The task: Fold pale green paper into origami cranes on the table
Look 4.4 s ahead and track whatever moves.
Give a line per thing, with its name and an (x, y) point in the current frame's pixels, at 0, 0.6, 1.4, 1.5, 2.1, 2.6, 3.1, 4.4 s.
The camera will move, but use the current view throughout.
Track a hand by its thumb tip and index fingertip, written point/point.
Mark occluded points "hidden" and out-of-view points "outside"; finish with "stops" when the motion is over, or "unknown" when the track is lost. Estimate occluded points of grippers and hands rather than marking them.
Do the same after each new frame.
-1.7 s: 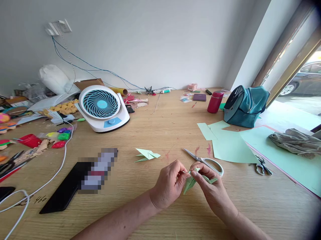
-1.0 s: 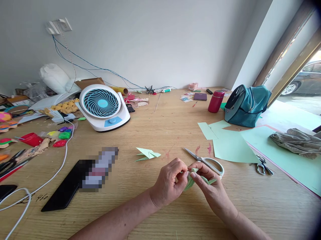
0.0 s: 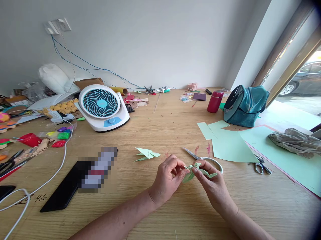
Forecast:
pale green origami figure: (194, 171) (194, 171) (193, 171) (190, 168) (189, 167) (187, 167) stops
left hand: (189, 169)/(185, 171) (189, 173)/(189, 175) (195, 173)/(188, 175) (193, 169)/(186, 171) (195, 172)/(188, 170) (191, 168)/(185, 170) (191, 166)/(186, 169) (194, 170)/(188, 170)
right hand: (193, 168)/(194, 170) (195, 168)/(196, 170) (192, 172)/(192, 165) (193, 171)/(191, 164) (191, 170)/(192, 174) (191, 171)/(190, 174) (191, 170)/(191, 173) (197, 176)/(187, 177)

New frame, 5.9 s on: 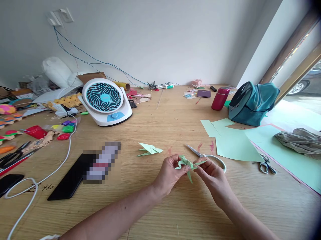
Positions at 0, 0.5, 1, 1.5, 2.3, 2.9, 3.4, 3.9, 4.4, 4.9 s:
pale green origami figure: (188, 165) (190, 165) (187, 163) (188, 163) (186, 162) (185, 162) (190, 167) (197, 161) stops
left hand: (195, 166)/(188, 168) (201, 173)/(190, 170) (191, 165)/(188, 169) (193, 167)/(187, 171) (192, 167)/(188, 169) (190, 167)/(184, 171) (191, 176)/(189, 164) (196, 169)/(189, 166) (191, 168)/(198, 169) (192, 172)/(196, 175)
right hand: (194, 165)/(196, 167) (197, 164)/(200, 164) (193, 164)/(197, 162) (194, 165)/(200, 162) (194, 165)/(192, 154) (199, 161)/(194, 153) (189, 174)/(190, 172) (196, 162)/(198, 165) (196, 162)/(199, 168) (195, 163)/(199, 170)

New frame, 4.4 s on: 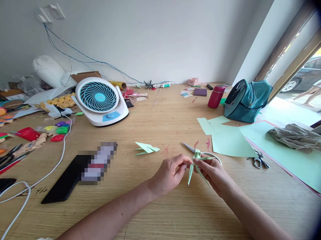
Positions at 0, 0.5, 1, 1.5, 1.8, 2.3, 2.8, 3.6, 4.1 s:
left hand: (187, 166)/(193, 166) (188, 170)/(191, 172) (185, 166)/(188, 169) (187, 168)/(188, 171) (188, 166)/(188, 169) (191, 164)/(184, 167) (191, 166)/(185, 160) (187, 167)/(189, 169) (189, 164)/(183, 167)
right hand: (192, 159)/(195, 165) (190, 161)/(195, 167) (188, 165)/(191, 167) (189, 162)/(192, 166) (190, 164)/(194, 167) (189, 165)/(192, 166) (188, 164)/(193, 168) (190, 163)/(194, 167) (188, 165)/(192, 167)

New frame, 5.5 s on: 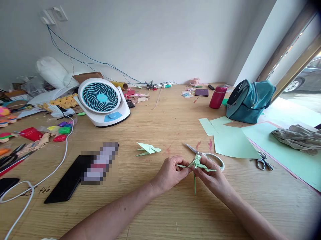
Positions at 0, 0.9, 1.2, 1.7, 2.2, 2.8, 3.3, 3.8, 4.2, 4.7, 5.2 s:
pale green origami figure: (197, 163) (197, 161) (198, 160) (197, 160) (198, 160) (196, 166) (189, 160) (193, 163) (192, 161) (188, 161) (187, 159)
left hand: (194, 169)/(192, 171) (195, 170)/(187, 172) (194, 169)/(189, 172) (191, 163)/(190, 169) (182, 152)/(192, 165) (193, 168)/(197, 174) (191, 163)/(190, 163) (193, 163)/(185, 166) (191, 165)/(186, 168) (193, 168)/(189, 169) (194, 169)/(187, 168)
right hand: (190, 168)/(195, 171) (192, 166)/(198, 170) (193, 166)/(199, 171) (193, 165)/(198, 170) (193, 166)/(198, 167) (193, 170)/(195, 171) (196, 158)/(191, 162) (188, 169)/(194, 174) (191, 166)/(195, 172) (188, 169)/(194, 171) (189, 169)/(194, 171)

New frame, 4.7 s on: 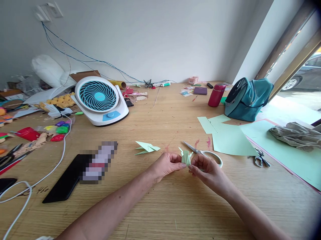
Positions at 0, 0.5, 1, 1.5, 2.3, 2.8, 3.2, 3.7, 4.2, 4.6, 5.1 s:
pale green origami figure: (186, 159) (185, 158) (183, 155) (179, 154) (180, 155) (181, 158) (182, 160) (182, 158) (179, 156) stops
right hand: (187, 167)/(192, 169) (187, 166)/(192, 169) (190, 161)/(191, 160) (192, 161)/(191, 161) (191, 165)/(193, 169) (190, 169)/(192, 170) (190, 169)/(189, 173) (190, 166)/(190, 171) (190, 165)/(190, 165) (191, 164)/(191, 166) (191, 163)/(193, 166)

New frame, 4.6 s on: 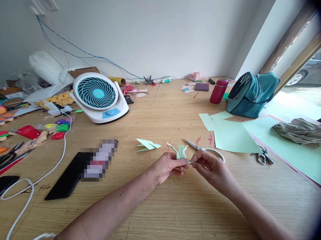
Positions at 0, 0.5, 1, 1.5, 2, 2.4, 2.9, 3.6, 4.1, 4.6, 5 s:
pale green origami figure: (181, 154) (180, 154) (181, 154) (181, 154) (181, 155) (183, 157) (184, 157) (185, 156) stops
left hand: (192, 161)/(187, 164) (192, 160)/(187, 164) (190, 160)/(186, 164) (191, 160)/(187, 163) (193, 162)/(188, 165) (195, 166)/(189, 169) stops

